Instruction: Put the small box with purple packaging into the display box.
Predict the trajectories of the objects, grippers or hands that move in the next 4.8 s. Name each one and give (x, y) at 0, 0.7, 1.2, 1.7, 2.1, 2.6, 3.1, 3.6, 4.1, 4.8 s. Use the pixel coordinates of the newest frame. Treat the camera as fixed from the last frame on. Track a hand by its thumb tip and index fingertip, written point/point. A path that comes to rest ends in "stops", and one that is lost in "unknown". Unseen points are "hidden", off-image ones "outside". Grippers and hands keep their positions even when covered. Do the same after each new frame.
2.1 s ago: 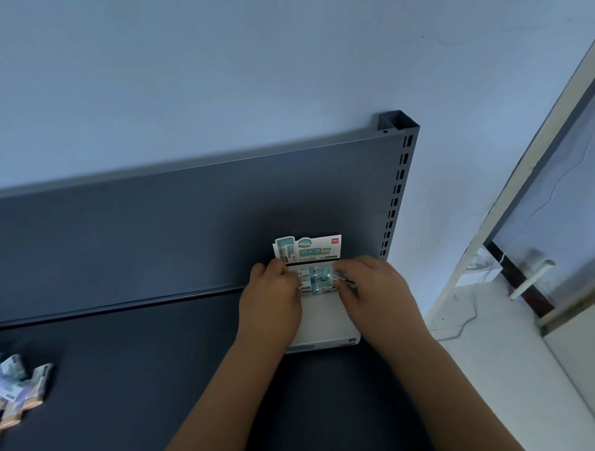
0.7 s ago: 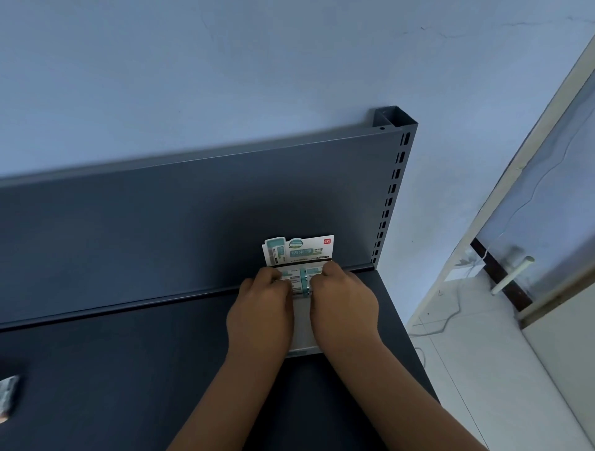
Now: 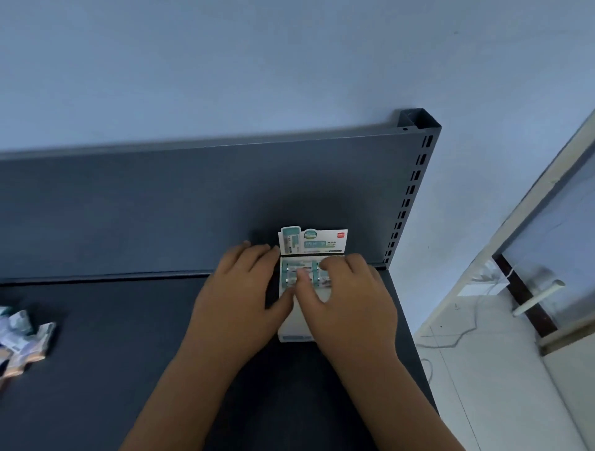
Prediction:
small teal and white eraser box: hidden (60, 336) (60, 336) (60, 336) (40, 325) (64, 321) (4, 318) (26, 329) (29, 335) (24, 337)
left hand: (291, 287)/(277, 251) (114, 360)/(114, 313) outside outside outside outside outside outside outside outside
right hand: (305, 272)/(321, 267) (126, 342)/(164, 312) outside/(33, 356) outside outside outside outside outside outside outside

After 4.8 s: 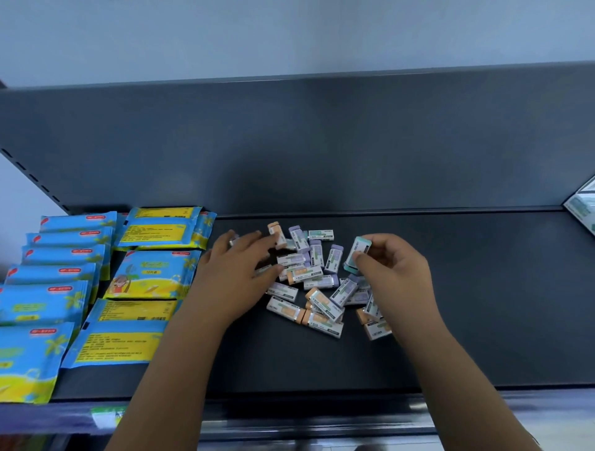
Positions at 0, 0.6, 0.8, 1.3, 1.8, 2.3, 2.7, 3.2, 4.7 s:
small teal and white eraser box: (357, 254) (357, 256) (358, 254) (361, 245) (365, 245) (358, 248) (356, 243) (397, 235) outside
small teal and white eraser box: hidden (277, 238) (271, 241) (271, 236) (278, 236) (282, 248) (278, 230) (353, 225) outside
left hand: (279, 263)/(273, 229) (266, 245)/(280, 218) (270, 244)/(276, 223) (261, 240)/(262, 229) (280, 244)/(268, 237) (291, 250)/(283, 241) (284, 223)/(283, 206) (357, 237)/(361, 216) outside
right hand: (359, 253)/(356, 243) (360, 254)/(357, 244) (360, 253)/(357, 243) (363, 243)/(363, 233) (366, 244)/(366, 233) (359, 247)/(359, 236) (359, 243)/(367, 223) (406, 237)/(410, 225) outside

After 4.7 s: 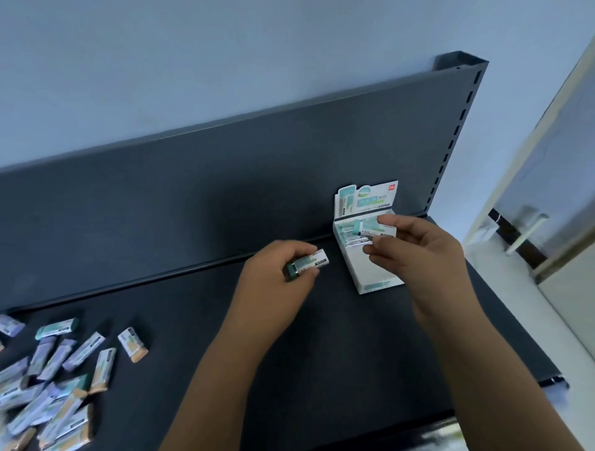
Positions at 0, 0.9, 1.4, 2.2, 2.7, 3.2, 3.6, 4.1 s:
small teal and white eraser box: (377, 230) (394, 210) (390, 217) (383, 214) (379, 216) (377, 216) (382, 216) (386, 216)
small teal and white eraser box: (308, 263) (367, 220) (365, 222) (362, 219) (361, 217) (362, 217) (362, 219) (354, 225)
left hand: (314, 271)/(320, 251) (357, 227)/(357, 221) (351, 231)/(353, 229) (344, 234)/(352, 229) (354, 229)/(354, 231) (368, 234)/(356, 233) (368, 241)/(360, 230) (339, 247)/(300, 217)
right hand: (377, 241)/(380, 222) (406, 212)/(400, 195) (405, 215)/(394, 198) (395, 210)/(401, 198) (395, 209)/(394, 206) (381, 227)/(387, 205) (380, 232)/(380, 214) (354, 235)/(359, 206)

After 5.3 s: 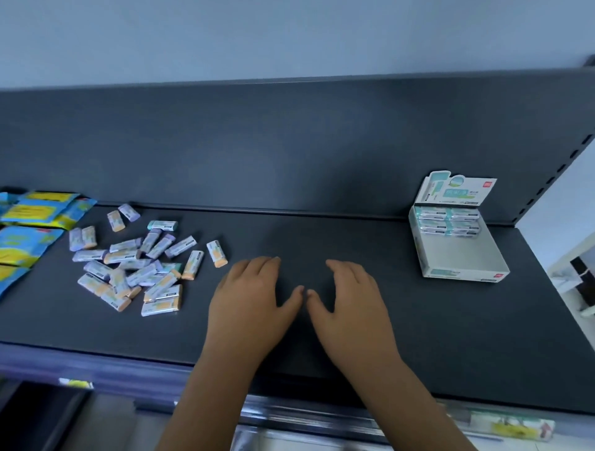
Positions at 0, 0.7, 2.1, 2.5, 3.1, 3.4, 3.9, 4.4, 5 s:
small teal and white eraser box: (163, 225) (163, 225) (172, 227) (171, 229) (149, 249) (109, 270) (134, 255) (134, 247) (155, 242)
left hand: (300, 287)/(277, 264) (120, 252)/(126, 236) (108, 253)/(118, 235) (111, 258)/(114, 246) (96, 258)/(108, 242) (62, 253)/(85, 239) (75, 261)/(76, 238) (51, 244)/(58, 222) (98, 247)/(103, 244)
right hand: (309, 290)/(327, 260) (141, 267)/(151, 255) (166, 236)/(167, 233) (164, 233)/(162, 230) (142, 257)/(137, 248) (100, 280)/(96, 267) (123, 263)/(119, 254) (128, 255)/(123, 250) (150, 250)/(145, 245)

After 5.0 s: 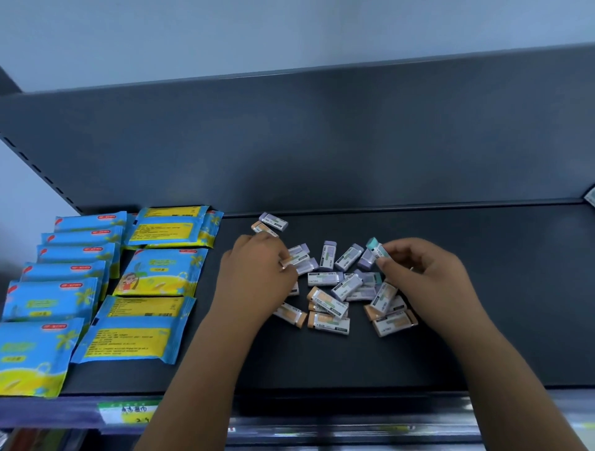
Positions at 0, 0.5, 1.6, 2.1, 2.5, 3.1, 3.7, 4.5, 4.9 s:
small teal and white eraser box: (378, 249) (425, 243) (417, 254) (445, 250) (534, 247) outside outside outside outside
small teal and white eraser box: (369, 278) (369, 278) (372, 279) (392, 249) (473, 255) outside outside outside outside
left hand: (288, 264)/(287, 260) (340, 271)/(341, 259) (368, 278)/(367, 273) (399, 255)/(400, 238) (466, 243)/(473, 243) outside outside outside outside
right hand: (383, 259)/(379, 254) (429, 249)/(426, 245) (418, 260)/(414, 256) (450, 259)/(447, 253) (535, 260)/(537, 253) outside outside outside outside

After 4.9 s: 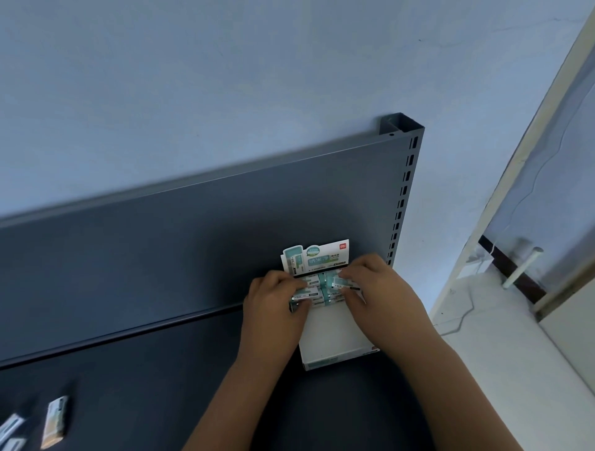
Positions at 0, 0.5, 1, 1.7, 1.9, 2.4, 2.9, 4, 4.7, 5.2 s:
left hand: (304, 303)/(306, 283) (296, 303)/(306, 289) (305, 301)/(304, 295) (299, 300)/(297, 309) (299, 300)/(299, 308) (308, 309)/(284, 273) (225, 361)/(214, 323) outside outside outside
right hand: (345, 288)/(342, 273) (345, 297)/(337, 281) (347, 294)/(338, 281) (342, 292)/(337, 291) (341, 290)/(338, 292) (324, 286)/(329, 270) (225, 345)/(235, 319) outside outside outside

